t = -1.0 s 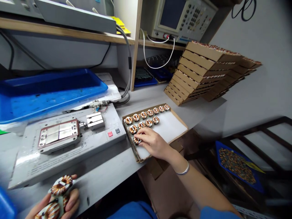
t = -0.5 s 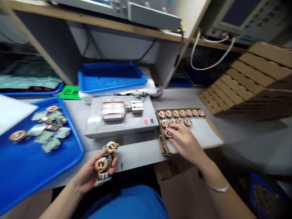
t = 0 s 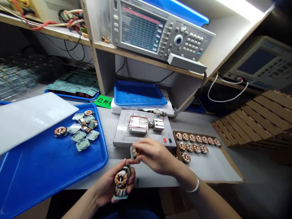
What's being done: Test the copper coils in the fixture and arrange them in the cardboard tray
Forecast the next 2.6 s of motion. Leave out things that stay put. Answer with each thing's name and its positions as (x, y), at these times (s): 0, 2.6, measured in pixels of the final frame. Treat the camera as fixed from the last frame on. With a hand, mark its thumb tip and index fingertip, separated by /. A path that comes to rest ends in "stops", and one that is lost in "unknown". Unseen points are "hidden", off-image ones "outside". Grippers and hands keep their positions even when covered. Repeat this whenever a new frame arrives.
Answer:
copper-wound ring coil: (135, 152) (198, 157)
copper-wound ring coil: (121, 178) (130, 167)
copper-wound ring coil: (120, 192) (128, 179)
left hand: (128, 160)/(137, 167) (132, 167)/(133, 156)
right hand: (139, 155)/(132, 145) (199, 162)/(195, 150)

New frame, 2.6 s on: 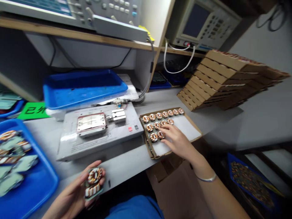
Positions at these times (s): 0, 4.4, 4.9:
copper-wound ring coil: (94, 176) (169, 132) (168, 132)
right hand: (164, 139)/(158, 129) (172, 136)/(167, 128) (147, 145)/(141, 135)

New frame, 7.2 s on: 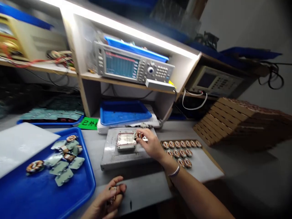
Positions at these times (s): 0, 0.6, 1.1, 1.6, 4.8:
copper-wound ring coil: (139, 135) (185, 173) (183, 175) (181, 177) hidden
copper-wound ring coil: (112, 195) (113, 194) (114, 193) (115, 193) (125, 136)
right hand: (139, 141)/(137, 131) (187, 177)/(181, 169) (187, 179)/(178, 171) (186, 183)/(181, 177) (126, 140)/(124, 135)

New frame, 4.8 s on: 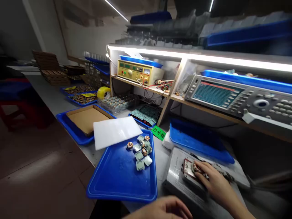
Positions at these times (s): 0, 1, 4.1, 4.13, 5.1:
copper-wound ring coil: (197, 167) (198, 170) outside outside outside
copper-wound ring coil: hidden hidden (181, 207) (181, 207) (195, 197)
left hand: (181, 215)/(188, 206) (151, 171)/(147, 159) (184, 207)/(186, 210) (184, 207)/(186, 210) (183, 202)/outside
right hand: (199, 173)/(194, 164) (199, 174)/(194, 163) outside outside (198, 205)/(192, 188)

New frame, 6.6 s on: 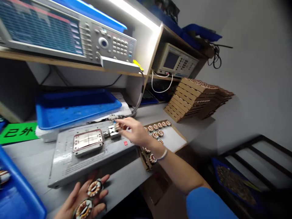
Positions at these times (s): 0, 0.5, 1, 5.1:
copper-wound ring coil: (120, 126) (167, 151) stops
right hand: (120, 132)/(116, 121) (170, 152)/(163, 148) (169, 154)/(161, 150) (156, 138)/(150, 131)

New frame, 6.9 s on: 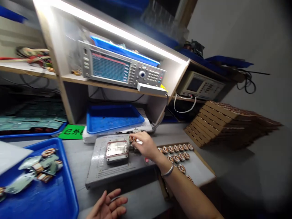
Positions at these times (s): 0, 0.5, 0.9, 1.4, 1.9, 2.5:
copper-wound ring coil: (133, 140) (197, 154) (195, 154) hidden hidden (182, 164)
copper-wound ring coil: hidden hidden hidden hidden (32, 171) (110, 144)
right hand: (133, 143)/(130, 136) (196, 158)/(192, 151) (194, 157)/(189, 152) (159, 142)/(154, 135) (33, 186)/(38, 186) (109, 149)/(110, 143)

